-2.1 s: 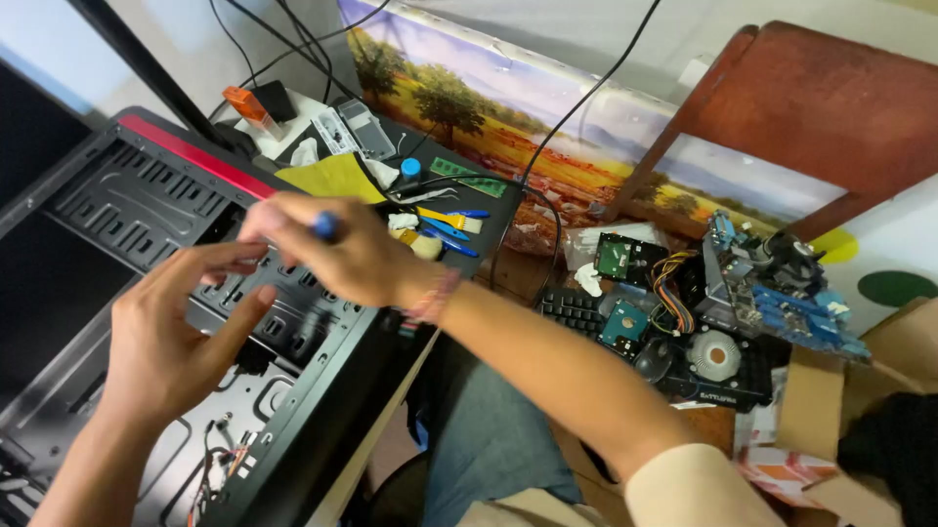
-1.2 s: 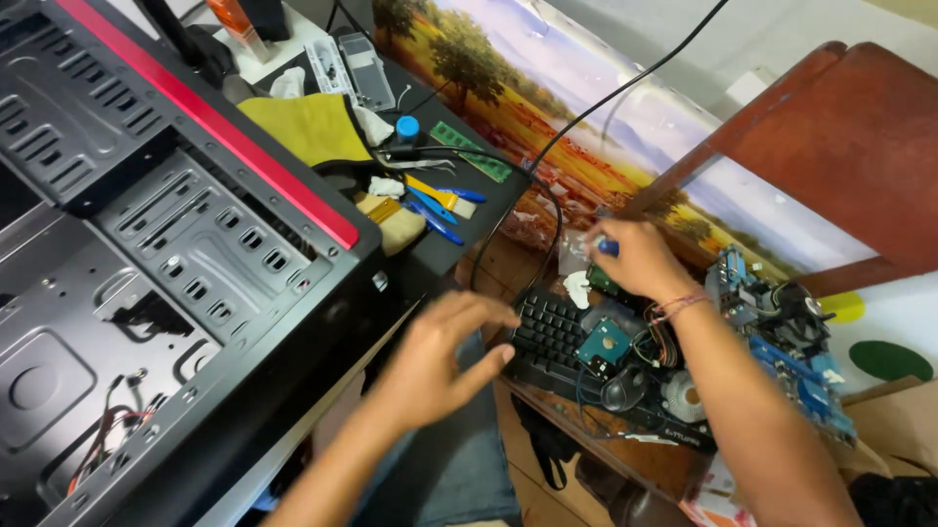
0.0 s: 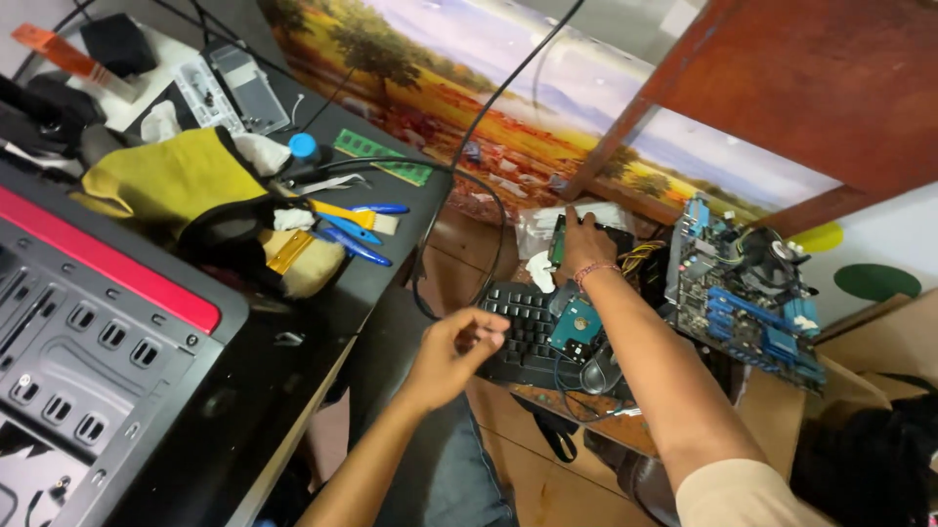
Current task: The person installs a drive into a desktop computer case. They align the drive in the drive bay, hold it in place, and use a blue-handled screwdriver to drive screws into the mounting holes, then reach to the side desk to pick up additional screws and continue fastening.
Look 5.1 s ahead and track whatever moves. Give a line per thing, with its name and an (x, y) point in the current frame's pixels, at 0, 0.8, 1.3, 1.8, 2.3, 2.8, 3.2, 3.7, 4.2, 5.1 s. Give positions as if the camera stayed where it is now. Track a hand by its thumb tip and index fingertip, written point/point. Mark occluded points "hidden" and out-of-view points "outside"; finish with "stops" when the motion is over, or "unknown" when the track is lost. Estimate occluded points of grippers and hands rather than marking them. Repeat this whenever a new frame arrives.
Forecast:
blue-handled screwdriver: hidden hidden (557, 265) (425, 445) outside outside outside outside outside outside
hard drive with green circuit board: (586, 243) (590, 231) (534, 250) outside hidden hidden outside outside outside outside
left hand: (497, 338)/(502, 327) (520, 297)/(529, 288) (478, 347)/(474, 307) outside/(304, 389) outside outside outside outside outside outside
right hand: (570, 269)/(573, 208) (564, 269)/(590, 196) (515, 289)/(564, 201) outside/(347, 377) outside outside outside outside outside outside

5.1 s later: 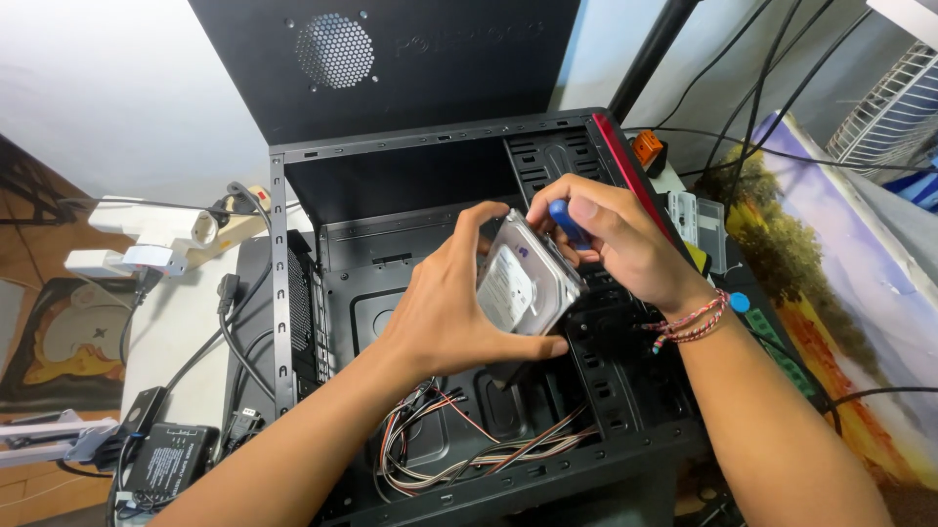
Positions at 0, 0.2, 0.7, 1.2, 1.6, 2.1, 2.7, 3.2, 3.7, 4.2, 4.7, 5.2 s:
blue-handled screwdriver: (567, 221) (571, 221) (573, 224) (555, 221) (557, 238) (579, 249) (572, 268) (574, 285) (587, 254) (619, 232) (584, 278) (524, 342)
hard drive with green circuit board: (525, 285) (538, 301) (546, 350) (548, 373) (535, 360) (523, 329) (531, 359) (526, 375) (518, 323) (550, 293) (499, 349) (476, 373)
left hand: (556, 346)/(498, 204) (552, 368)/(526, 228) (528, 400)/(564, 264) (546, 424)/(567, 293) (522, 418)/(542, 272) (544, 409)/(519, 231) (539, 430)/(550, 273) (498, 431)/(557, 293) (511, 405)/(527, 241) (514, 389)/(486, 212) (437, 392)/(508, 235) (472, 397)/(451, 328)
right hand: (576, 203)/(536, 227) (592, 189)/(546, 227) (588, 189)/(544, 231) (568, 215)/(533, 242) (582, 249)/(543, 257) (561, 302)/(562, 275) (559, 344)/(546, 296) (565, 366)/(551, 316) (562, 332)/(552, 285) (574, 303)/(567, 263) (547, 354)/(528, 309) (495, 396)/(485, 360)

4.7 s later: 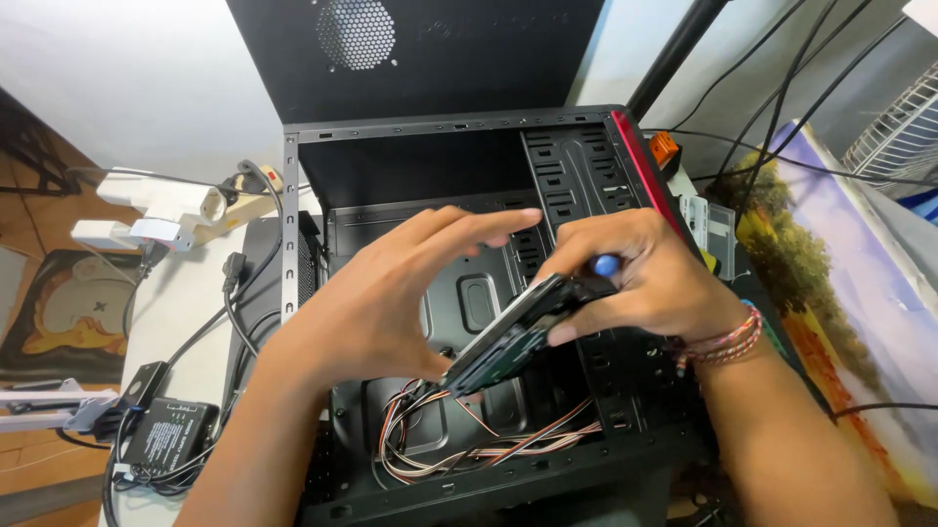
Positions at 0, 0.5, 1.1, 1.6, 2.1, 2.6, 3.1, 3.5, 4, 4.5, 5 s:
blue-handled screwdriver: (605, 266) (539, 328) (492, 371) (490, 368) (487, 365) (490, 361) (507, 327) (552, 253) (550, 254) stops
hard drive with green circuit board: (513, 334) (488, 357) (462, 386) (466, 384) (471, 382) (490, 378) (507, 360) (536, 352) (540, 352) (539, 353) (544, 360)
left hand: (447, 374)/(530, 219) (486, 380)/(466, 310) (446, 406)/(461, 369) (448, 402)/(452, 374) (454, 398)/(448, 377) (468, 395)/(452, 373) (470, 385)/(458, 373) (489, 371)/(486, 354) (510, 372)/(497, 350) (512, 385)/(504, 353) (522, 384)/(518, 354)
right hand: (562, 342)/(545, 295) (506, 381)/(498, 344) (502, 385)/(507, 365) (498, 381)/(491, 365) (509, 374)/(500, 360) (523, 365)/(500, 357) (517, 376)/(504, 330) (519, 299)/(524, 268) (513, 299)/(522, 270) (512, 303)/(524, 272) (520, 286)/(520, 270)

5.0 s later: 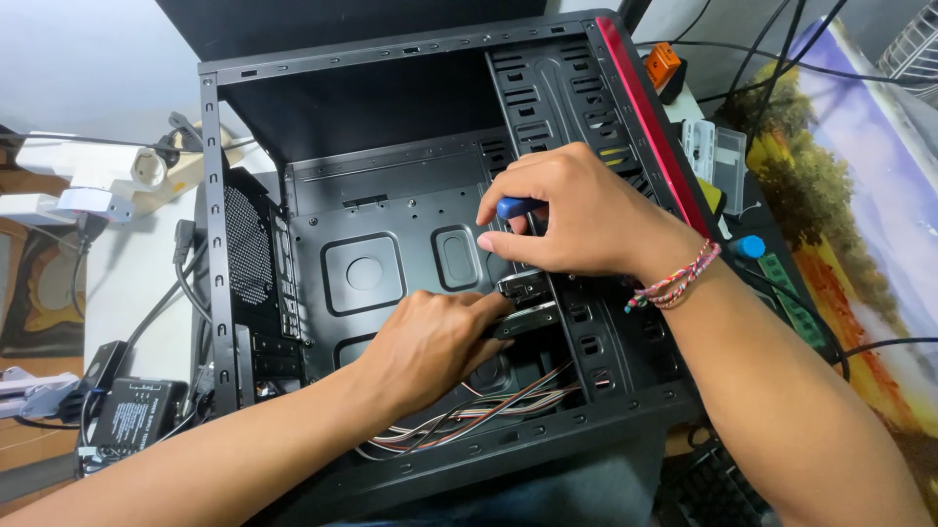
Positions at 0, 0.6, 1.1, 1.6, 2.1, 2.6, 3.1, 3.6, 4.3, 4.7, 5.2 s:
blue-handled screwdriver: (514, 206) (514, 205) (510, 205) (508, 208) (507, 207) (513, 202) (516, 194) (521, 234) (516, 264) (513, 260) (525, 203)
left hand: (500, 346)/(494, 315) (510, 338)/(501, 310) (508, 339)/(509, 309) (515, 340)/(520, 309) (517, 340)/(527, 306) (507, 334)/(530, 303) (521, 328)/(536, 303) (526, 334)/(530, 309) (512, 329)/(529, 311) (526, 332)/(530, 310) (530, 335)/(537, 305)
right hand: (487, 241)/(487, 223) (482, 238)/(488, 220) (481, 237)/(486, 220) (479, 237)/(485, 222) (480, 235)/(486, 221) (483, 227)/(489, 212) (486, 220)/(491, 209) (515, 264)/(502, 247) (530, 285)/(499, 270) (523, 283)/(500, 268) (497, 236)/(500, 216)

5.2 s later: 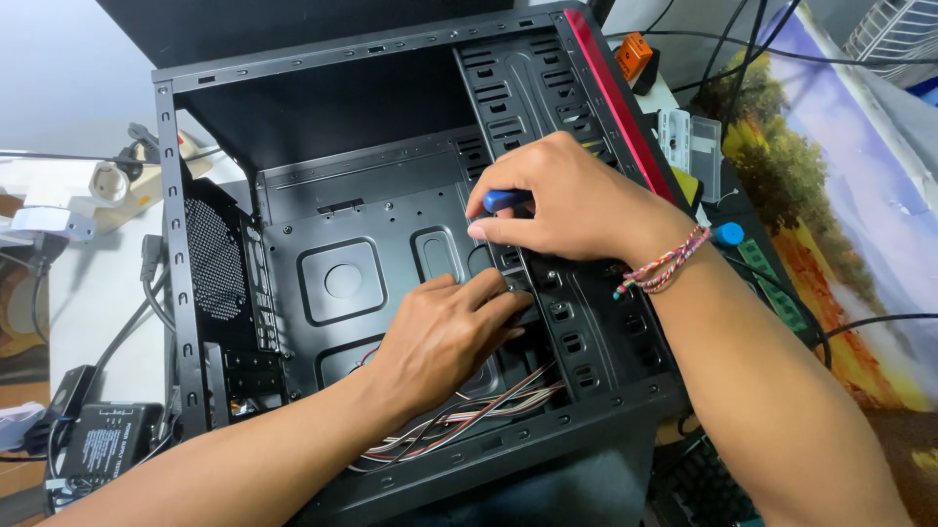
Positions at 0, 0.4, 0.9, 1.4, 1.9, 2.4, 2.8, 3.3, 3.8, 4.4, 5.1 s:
blue-handled screwdriver: (503, 201) (513, 181) (513, 181) (514, 182) (514, 181) (523, 189) (622, 197) (827, 151) (764, 156) (715, 176) (778, 171)
left hand: (515, 333)/(520, 303) (512, 340)/(516, 305) (518, 341)/(516, 303) (516, 335)/(517, 304) (512, 336)/(515, 302) (524, 291)/(524, 261) (623, 180)/(624, 151) (760, 173)/(767, 155) (743, 145)/(728, 144) (732, 145)/(710, 151) (757, 127)/(749, 120)
right hand: (476, 235)/(479, 215) (483, 210)/(487, 197) (485, 209)/(490, 198) (485, 210)/(489, 197) (483, 210)/(489, 198) (515, 209)/(499, 199) (601, 234)/(594, 224) (800, 158)/(791, 183) (737, 154)/(738, 157) (703, 190)/(710, 187) (749, 176)/(757, 169)

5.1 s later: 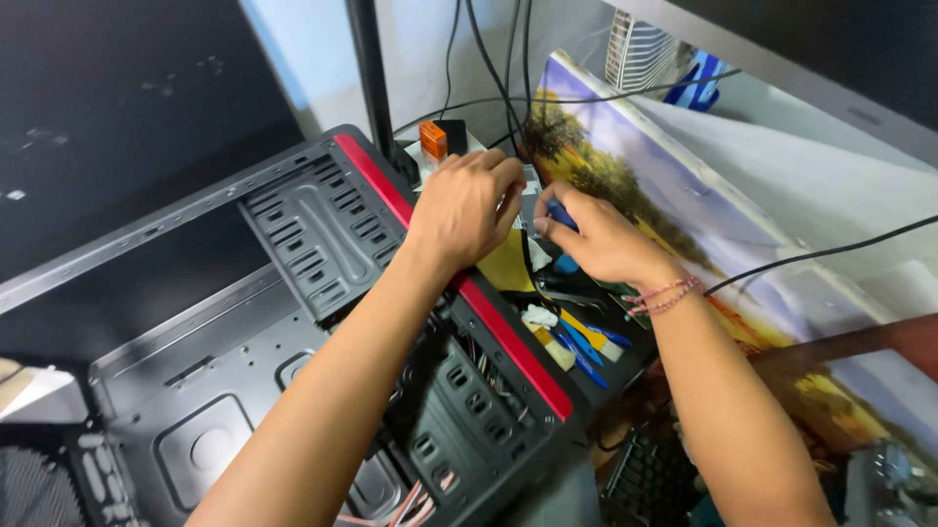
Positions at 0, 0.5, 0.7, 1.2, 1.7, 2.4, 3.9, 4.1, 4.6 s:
blue-handled screwdriver: (561, 215) (475, 333) (406, 376) (413, 363) (419, 359) (402, 398) (382, 375) (387, 376) (391, 399)
hard drive with green circuit board: (362, 441) (362, 441) (362, 441) (364, 414) (361, 422) (363, 420) stops
small metal screw: hidden hidden hidden (375, 356) (382, 355) (389, 424) hidden hidden hidden
left hand: (519, 192)/(511, 187) (383, 360)/(376, 335) (356, 456)/(341, 416) (339, 446)/(340, 420) (339, 452)/(341, 407) (338, 459)/(350, 423) stops
right hand: (540, 227)/(546, 217) (451, 348)/(453, 332) (388, 389)/(388, 377) (384, 360)/(384, 349) (388, 355)/(391, 342) (391, 418)/(385, 399) (392, 405)/(395, 380) (393, 410)/(394, 382) (396, 415)/(391, 399)

